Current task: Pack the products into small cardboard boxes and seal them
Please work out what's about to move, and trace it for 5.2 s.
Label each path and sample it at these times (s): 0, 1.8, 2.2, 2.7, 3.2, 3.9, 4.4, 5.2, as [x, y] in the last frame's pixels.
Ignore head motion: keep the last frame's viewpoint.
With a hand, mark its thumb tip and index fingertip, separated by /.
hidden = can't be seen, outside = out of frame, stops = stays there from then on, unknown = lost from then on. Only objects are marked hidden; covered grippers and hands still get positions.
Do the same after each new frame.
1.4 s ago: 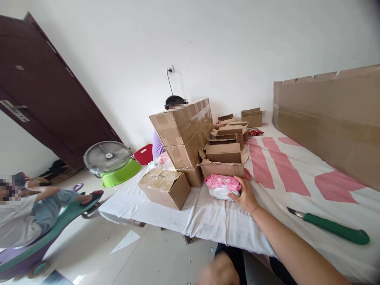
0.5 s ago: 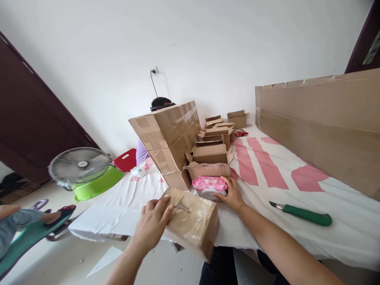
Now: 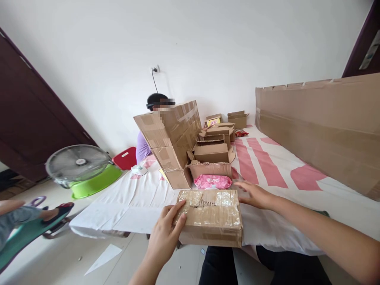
small taped cardboard box: [209, 216] [227, 215] stops
green utility knife: [318, 212] [262, 203] [273, 204] [272, 204] [278, 199] [285, 193] [296, 208] [308, 211]
left hand: [183, 211]/[185, 201] [200, 211]/[199, 200] stops
right hand: [238, 198]/[233, 185] [270, 198]/[250, 201] [287, 202]/[261, 204] [285, 202]/[260, 204] unknown

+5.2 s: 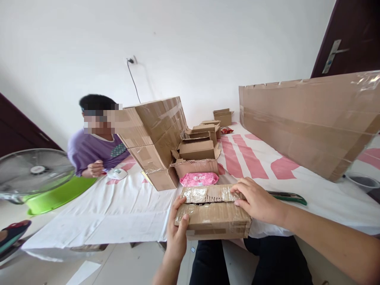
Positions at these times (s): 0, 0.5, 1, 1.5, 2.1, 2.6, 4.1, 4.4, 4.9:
small taped cardboard box: [214, 211] [213, 212] [213, 211] [213, 212] [213, 214] [214, 214] [219, 227] stops
right hand: [236, 200]/[233, 198] [238, 193]/[235, 198] [237, 193]/[235, 197] [237, 193]/[236, 195] [241, 191]/[238, 192] [241, 193]/[234, 200] [249, 211]/[256, 217] [263, 207]/[265, 210] [261, 233]/[260, 228]

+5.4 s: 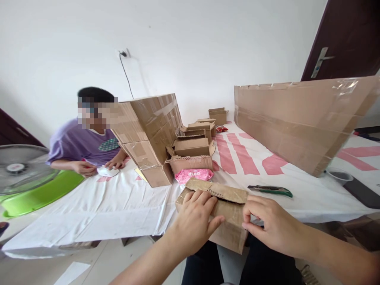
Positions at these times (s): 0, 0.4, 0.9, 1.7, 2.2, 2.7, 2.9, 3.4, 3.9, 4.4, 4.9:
small taped cardboard box: [214, 214] [212, 215] [212, 216] [211, 212] [212, 211] [212, 211] [212, 211] [213, 212] [212, 211] [208, 209] [207, 208]
left hand: [225, 218]/[220, 203] [236, 248]/[232, 206] [234, 243]/[230, 209] [236, 230]/[226, 208] [235, 230]/[228, 202] [234, 231]/[228, 201] [234, 230]/[228, 201] [234, 232]/[228, 203] [232, 227]/[227, 198] [232, 223]/[228, 197] [232, 223]/[229, 200]
right hand: [248, 220]/[249, 224] [244, 220]/[242, 217] [240, 206]/[242, 210] [232, 211]/[235, 206] [238, 198]/[238, 200] [237, 198]/[238, 201] [240, 200]/[241, 204] [240, 200]/[240, 204] [239, 193]/[238, 196] [296, 198]/[293, 203] [296, 216]/[293, 220]

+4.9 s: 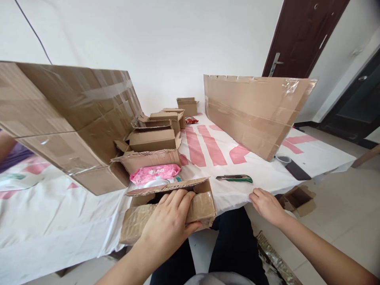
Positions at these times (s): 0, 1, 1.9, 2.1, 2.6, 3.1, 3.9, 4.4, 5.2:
small taped cardboard box: [169, 211] [172, 208] [173, 212] [172, 210] [170, 210] [172, 208] [169, 210] [162, 210] [127, 202]
white patterned packet: hidden [174, 209] [174, 209] [174, 209] [174, 209] [174, 209] [174, 210] [165, 199] [145, 145]
left hand: [198, 219]/[194, 196] [190, 219]/[196, 212] [172, 231]/[173, 215] [173, 236]/[170, 214] [147, 232]/[141, 194] [146, 234]/[134, 196] [150, 219]/[159, 215] [142, 193]/[146, 197] [125, 132]/[129, 134]
right hand: [255, 198]/[252, 201] [251, 194]/[247, 196] [196, 203]/[190, 202] [183, 220]/[193, 210] [212, 193]/[204, 194] [202, 221]/[196, 179] [201, 224]/[194, 191] [191, 215]/[187, 186] [160, 152]/[161, 137]

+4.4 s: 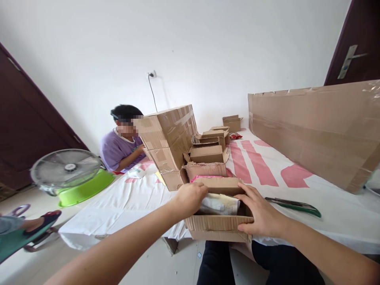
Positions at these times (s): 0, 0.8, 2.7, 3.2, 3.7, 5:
small taped cardboard box: [218, 212] [200, 197] [200, 197] [204, 172] [205, 170] [206, 169]
white patterned packet: [218, 204] [206, 158] [205, 227] [209, 197] [208, 196] [206, 189]
left hand: [201, 195]/[203, 198] [195, 148]/[196, 149] [189, 223]/[187, 221] [197, 196]/[195, 198] [196, 195]/[192, 201] [202, 197]/[195, 195]
right hand: [239, 228]/[235, 198] [217, 164]/[215, 152] [217, 236]/[214, 225] [218, 198]/[217, 193] unknown

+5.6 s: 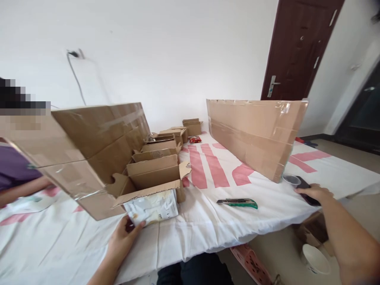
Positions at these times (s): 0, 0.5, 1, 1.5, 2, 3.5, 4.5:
left hand: [145, 220]/[137, 219] [144, 221]/[136, 221] [142, 222]/[136, 221] [138, 223]/[133, 220] [138, 223]/[132, 216] [133, 223]/[132, 220] [133, 223]/[131, 221]
right hand: [295, 186]/[307, 186] [302, 188]/[315, 188] [240, 204]/[238, 202] [165, 216]/[174, 202] [170, 211]/[177, 200] [169, 213]/[174, 206] [169, 213]/[174, 206]

